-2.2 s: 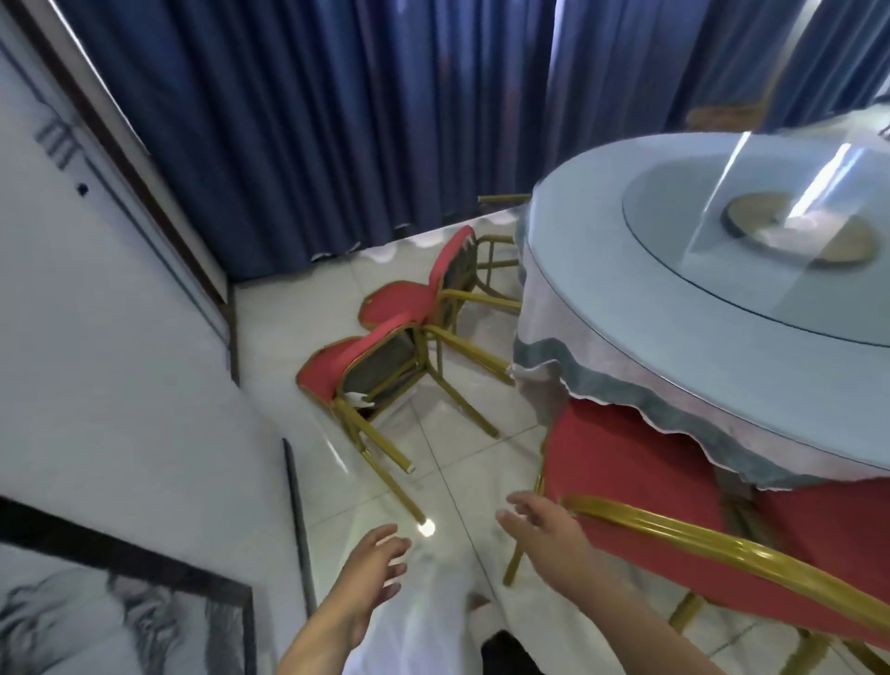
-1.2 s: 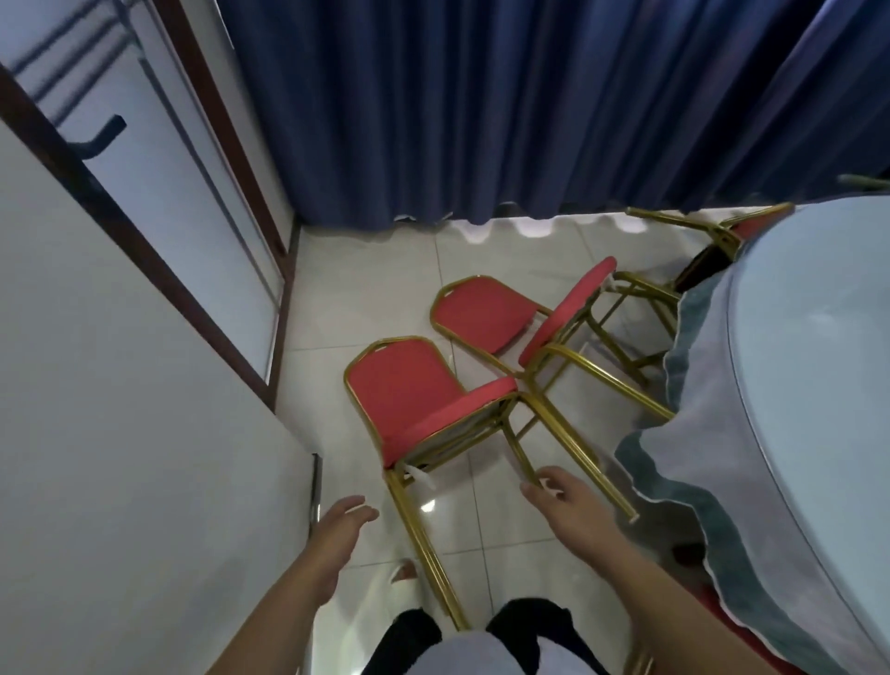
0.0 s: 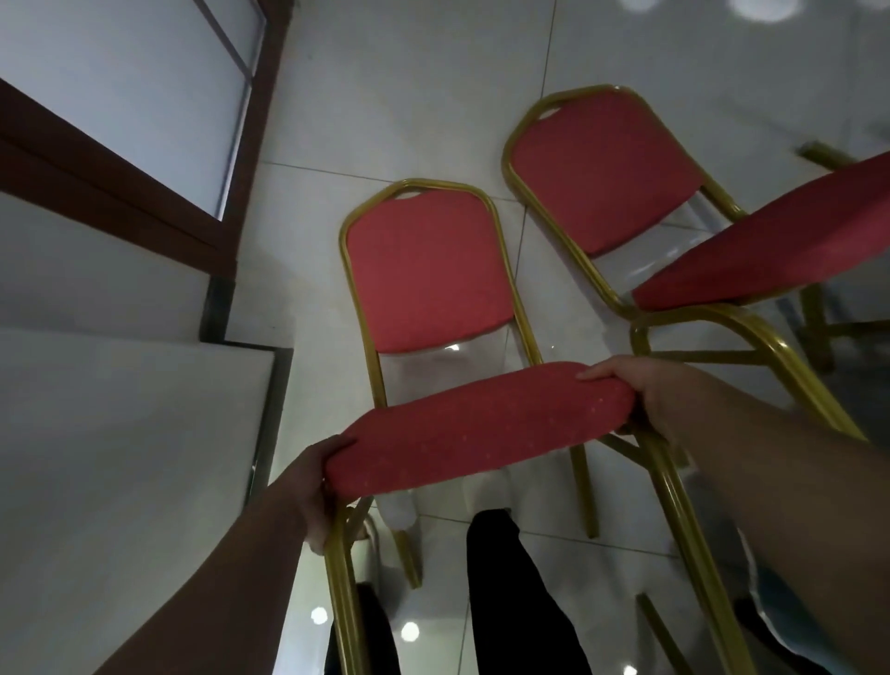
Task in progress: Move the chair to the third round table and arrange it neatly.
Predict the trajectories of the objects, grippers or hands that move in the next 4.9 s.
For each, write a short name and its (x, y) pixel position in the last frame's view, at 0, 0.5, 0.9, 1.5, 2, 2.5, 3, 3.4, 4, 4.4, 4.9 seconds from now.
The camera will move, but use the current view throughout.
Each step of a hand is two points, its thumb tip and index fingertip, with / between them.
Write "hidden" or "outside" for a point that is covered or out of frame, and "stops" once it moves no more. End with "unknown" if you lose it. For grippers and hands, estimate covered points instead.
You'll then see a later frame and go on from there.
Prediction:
red padded chair with gold frame: (459, 390) (455, 389) (445, 273) (450, 301) (456, 335) (481, 543) (569, 626) outside outside (810, 564) (810, 564)
left hand: (369, 442)/(372, 484) (349, 464)/(366, 462) (290, 409)/(311, 395) (329, 501)/(325, 480) (258, 658)/(234, 516) unknown
right hand: (572, 388)/(588, 394) (596, 395)/(595, 392) (635, 316)/(623, 314) (637, 412)/(664, 370) outside/(536, 673) unknown

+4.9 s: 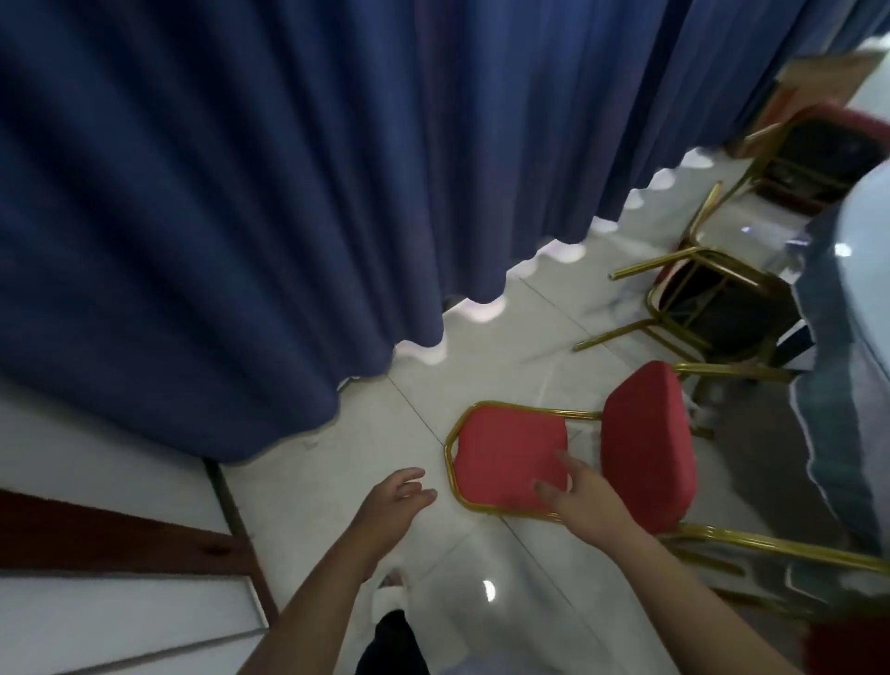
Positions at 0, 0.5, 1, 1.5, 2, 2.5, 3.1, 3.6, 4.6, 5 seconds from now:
red padded chair with gold frame: (591, 452) (591, 452) (591, 452) (591, 452) (591, 452) (579, 466) (557, 454) (543, 440) (712, 470) (712, 470)
left hand: (434, 488)/(428, 470) (438, 337)/(443, 332) (462, 320)/(466, 321) (464, 350)/(468, 353) (485, 405)/(481, 397) (504, 401)/(496, 408) (473, 365)/(467, 368) (467, 291)/(467, 296) (585, 212)/(594, 214) (599, 146)/(603, 159)
right hand: (529, 483)/(551, 457) (523, 391)/(554, 400) (526, 371)/(548, 397) (466, 421)/(469, 450) (479, 480)/(472, 499) (495, 497)/(490, 498) (460, 478)/(453, 482) (452, 441)/(437, 441) (635, 210)/(657, 218) (636, 181)/(655, 192)

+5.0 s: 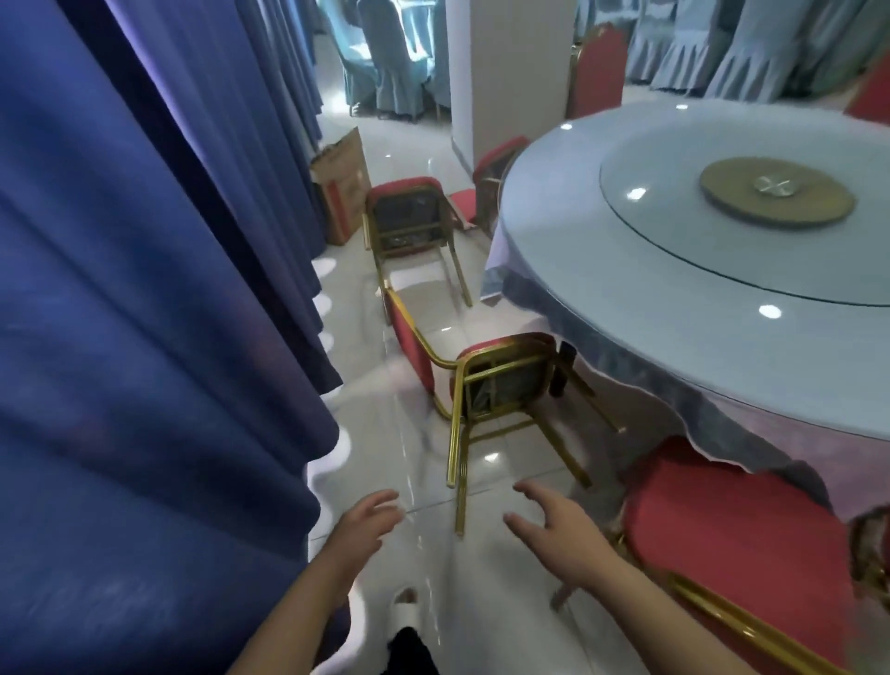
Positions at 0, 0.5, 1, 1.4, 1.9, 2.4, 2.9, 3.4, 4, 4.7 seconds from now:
red padded chair with gold frame: (480, 379) (480, 379) (480, 379) (480, 379) (470, 391) (466, 396) (459, 330) (435, 293) (431, 289) (385, 211)
left hand: (404, 517)/(407, 499) (346, 369)/(353, 367) (339, 278)/(340, 278) (352, 251)/(357, 252) (384, 267)/(379, 276) (393, 296)/(395, 302) (366, 246)/(371, 247) (354, 224)/(362, 225) (374, 248)/(385, 250) (348, 198)/(363, 189)
right hand: (505, 513)/(514, 480) (423, 375)/(443, 369) (401, 281)/(419, 289) (394, 253)/(412, 262) (393, 283)/(408, 291) (392, 307)/(397, 308) (396, 257)/(398, 254) (375, 252)/(375, 225) (386, 334)/(406, 339) (362, 189)/(381, 192)

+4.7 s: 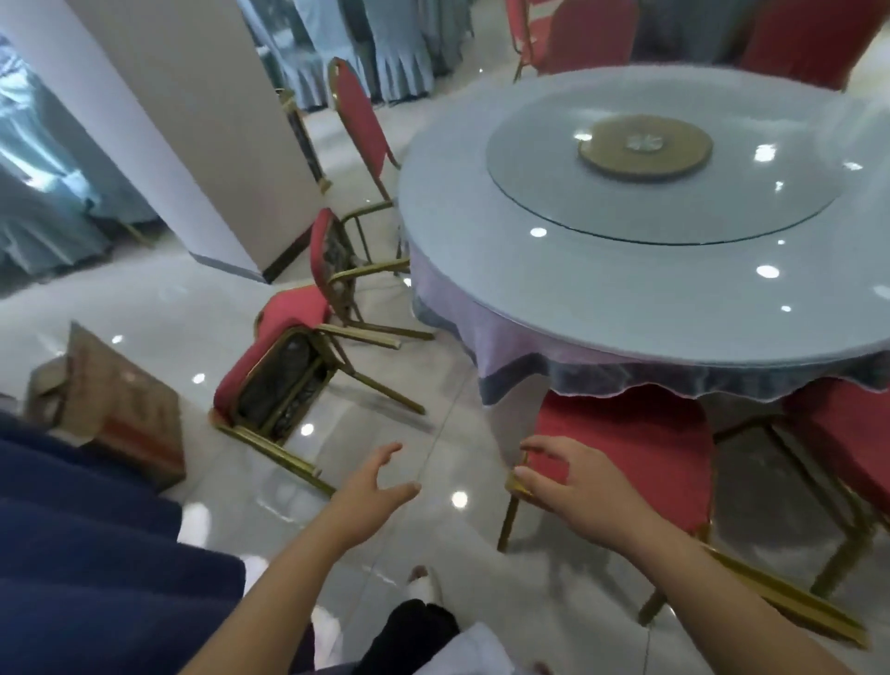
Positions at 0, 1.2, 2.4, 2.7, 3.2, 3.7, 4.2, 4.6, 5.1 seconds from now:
red padded chair with gold frame: (275, 387) (275, 387) (282, 389) (283, 387) (238, 355) (251, 355) (258, 353) stops
left hand: (420, 483)/(400, 440) (204, 371)/(200, 387) (237, 397)/(247, 412) (233, 400)/(241, 408) (191, 375)/(201, 386) (223, 385)/(215, 408) (264, 381)/(257, 386) (129, 309)/(103, 308) (139, 325)/(161, 311)
right hand: (515, 467)/(516, 437) (269, 274)/(283, 275) (290, 336)/(304, 337) (293, 331)/(305, 334) (266, 297)/(276, 305) (301, 312)/(304, 302) (319, 334)/(321, 326) (171, 257)/(203, 255) (150, 238)/(208, 245)

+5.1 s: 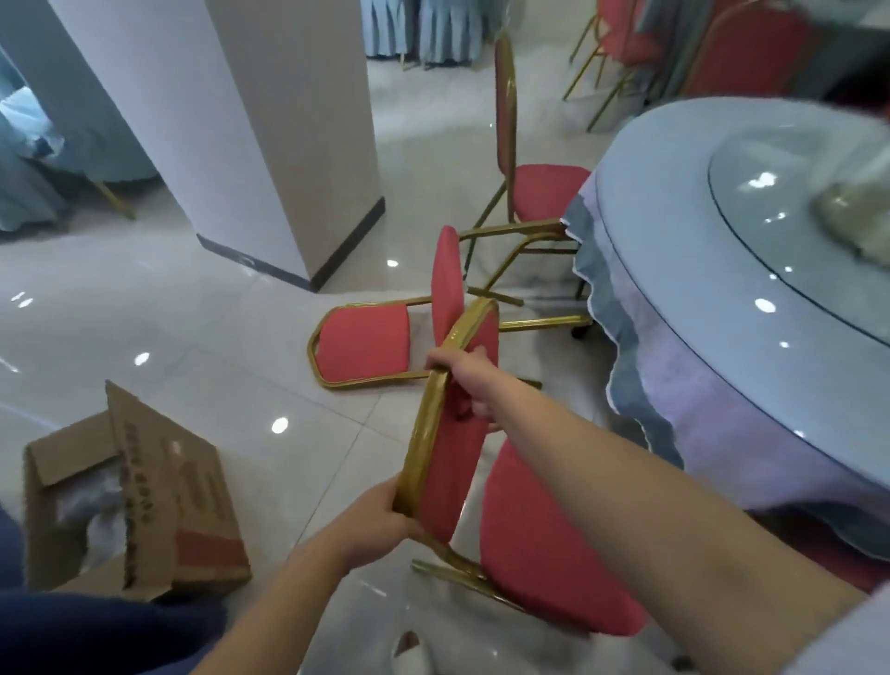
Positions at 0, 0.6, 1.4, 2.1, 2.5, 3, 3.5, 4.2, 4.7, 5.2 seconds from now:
red padded chair with gold frame: (508, 501) (574, 478) (618, 550) stops
red padded chair with gold frame: (417, 320) (417, 320) (417, 320) (417, 320) (417, 320) (417, 320) (412, 328) (345, 241) (330, 182) (412, 151)
left hand: (437, 539)/(442, 494) (391, 429)/(399, 398) (305, 219)/(307, 209) (294, 170)/(315, 172) (276, 220)/(292, 225) (325, 298)/(336, 293) (340, 309)/(347, 309) (294, 211)/(298, 219) (289, 145)/(309, 142) (354, 143)/(372, 148)
right hand: (418, 361)/(457, 350) (522, 370)/(541, 329) (391, 234)/(421, 234) (314, 201)/(337, 224) (279, 272)/(294, 291) (325, 345)/(329, 370) (345, 368)/(343, 378) (260, 292)/(256, 297) (271, 225)/(288, 248) (337, 191)/(363, 214)

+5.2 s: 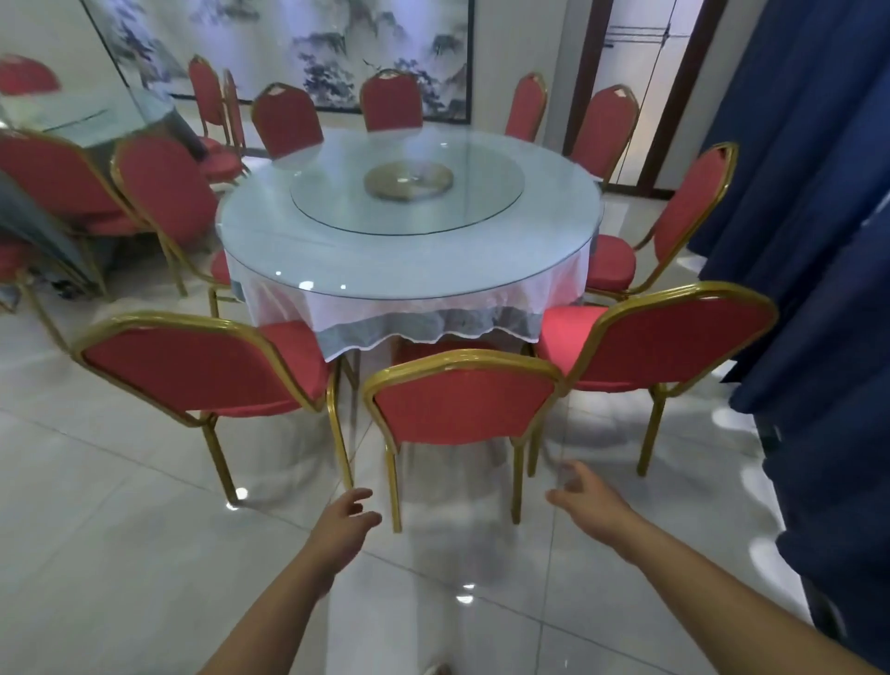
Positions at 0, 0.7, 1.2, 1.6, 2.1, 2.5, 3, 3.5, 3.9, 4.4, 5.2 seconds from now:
red padded chair with gold frame: (640, 348) (640, 348) (640, 348) (640, 348) (640, 348) (640, 348) (640, 348) (640, 348) (640, 348) (603, 363) (591, 376)
red padded chair with gold frame: (456, 401) (466, 362) (467, 362) (462, 355) (447, 373) (427, 371) (417, 383) (418, 379) (419, 394) stops
left hand: (378, 516)/(375, 493) (417, 383)/(414, 369) (413, 375)/(418, 374) (406, 361)/(412, 353) (394, 368)/(409, 366) (366, 354)/(382, 353) (344, 357)/(361, 355) (396, 352)/(396, 325) (568, 347)/(559, 324) (656, 337)/(631, 301) (632, 304)/(646, 294)
right hand: (545, 490)/(557, 460) (512, 379)/(505, 358) (513, 358)/(508, 362) (507, 343)/(500, 344) (502, 351)/(500, 355) (476, 351)/(478, 351) (454, 358)/(456, 357) (479, 374)/(490, 335) (603, 353)/(604, 333) (725, 306)/(727, 275) (742, 291)/(712, 296)

